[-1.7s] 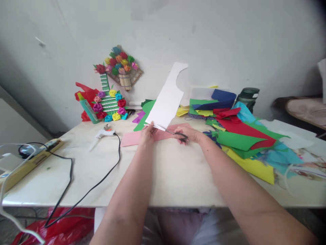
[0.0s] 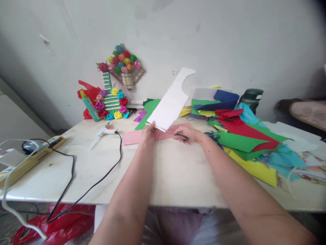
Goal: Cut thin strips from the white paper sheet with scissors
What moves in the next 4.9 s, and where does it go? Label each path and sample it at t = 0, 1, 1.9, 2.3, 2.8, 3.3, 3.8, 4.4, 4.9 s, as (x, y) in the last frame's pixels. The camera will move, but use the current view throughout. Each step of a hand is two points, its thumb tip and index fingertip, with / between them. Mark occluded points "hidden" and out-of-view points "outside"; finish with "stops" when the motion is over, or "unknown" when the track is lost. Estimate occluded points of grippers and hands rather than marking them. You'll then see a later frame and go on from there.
right hand: (172, 138)/(176, 140) (174, 138)/(176, 139) (174, 140)/(178, 140) (174, 139)/(178, 139) (175, 139)/(177, 139) (176, 141)/(177, 139) (177, 144)/(178, 142) (174, 141)/(177, 141) (175, 141)/(176, 140)

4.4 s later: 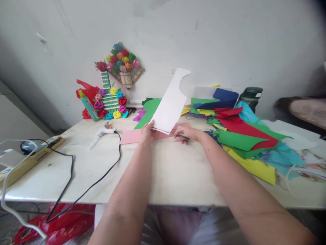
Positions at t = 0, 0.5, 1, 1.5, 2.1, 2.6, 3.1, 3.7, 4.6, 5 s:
white paper sheet with curved cutout: (170, 104) (169, 104) (169, 104) (169, 104) (171, 103) (169, 104) (170, 103) (170, 104) (168, 104) (156, 99)

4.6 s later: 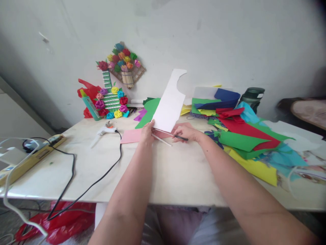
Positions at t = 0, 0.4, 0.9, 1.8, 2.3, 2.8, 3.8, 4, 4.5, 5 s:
white paper sheet with curved cutout: (169, 103) (158, 99) (157, 113) stops
black-handled scissors: (174, 135) (177, 132) (176, 129) (181, 132) (181, 132) (181, 132) (181, 132) (181, 132) hidden hidden
thin white paper strip: (162, 140) (162, 140) (162, 140) (167, 130) (167, 129) (167, 128) (169, 130) (169, 130) (168, 127) (166, 126)
left hand: (154, 120)/(153, 122) (150, 118)/(149, 121) (152, 120)/(152, 121) (166, 122)/(164, 127) (164, 120)/(163, 126) (164, 120)/(164, 125) (165, 121)/(165, 126) (166, 121)/(166, 126) (165, 120)/(165, 126) (162, 119)/(162, 123)
right hand: (173, 141)/(174, 140) (175, 137)/(178, 136) (175, 133)/(175, 133) (171, 132)/(172, 133) (186, 118)/(183, 121) (182, 121)/(181, 124) (199, 121)/(199, 120) (181, 122)/(180, 128) (168, 129)/(171, 134) (169, 130)/(172, 134)

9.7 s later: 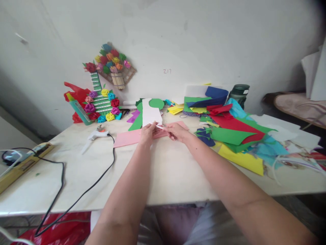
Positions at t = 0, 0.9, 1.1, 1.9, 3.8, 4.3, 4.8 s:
white paper sheet with curved cutout: (151, 114) (151, 114) (151, 114) (151, 114) hidden (146, 115) (115, 112)
thin white paper strip: (160, 127) (163, 127) (163, 126) (158, 126) (174, 125) (173, 124) (176, 125)
left hand: (156, 122)/(158, 124) (161, 124)/(159, 129) (162, 124)/(160, 129) (151, 119)/(155, 124) unknown
right hand: (162, 127)/(165, 131) (162, 128)/(167, 131) (162, 127)/(166, 132) (162, 129)/(165, 133) (164, 132)/(161, 129) (167, 131)/(163, 128) (180, 128)/(180, 128)

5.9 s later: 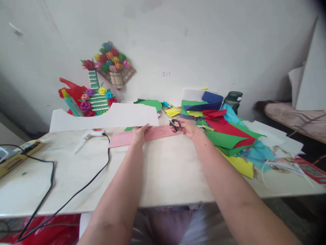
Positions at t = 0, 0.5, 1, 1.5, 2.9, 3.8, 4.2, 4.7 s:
white paper sheet with curved cutout: (110, 118) (102, 125) (103, 124) (104, 125) (93, 139) (108, 122) (101, 125) (100, 127)
black-handled scissors: (175, 125) (165, 130) (159, 140) stops
thin white paper strip: (172, 123) (170, 127) (168, 130) (164, 127) (151, 128) (152, 131) (152, 126) (153, 126)
left hand: (149, 125)/(147, 123) (145, 122)/(145, 122) (145, 123)/(145, 123) (144, 122)/(145, 123) (136, 120)/(138, 122) (146, 124)/(146, 126) (148, 123)/(149, 125) (147, 123)/(149, 126)
right hand: (175, 125)/(173, 122) (166, 134)/(162, 129) (172, 128)/(170, 128) (169, 133)/(170, 133) (160, 133)/(158, 133) (164, 128)/(162, 127) (158, 121)/(157, 120) (159, 119)/(160, 119)

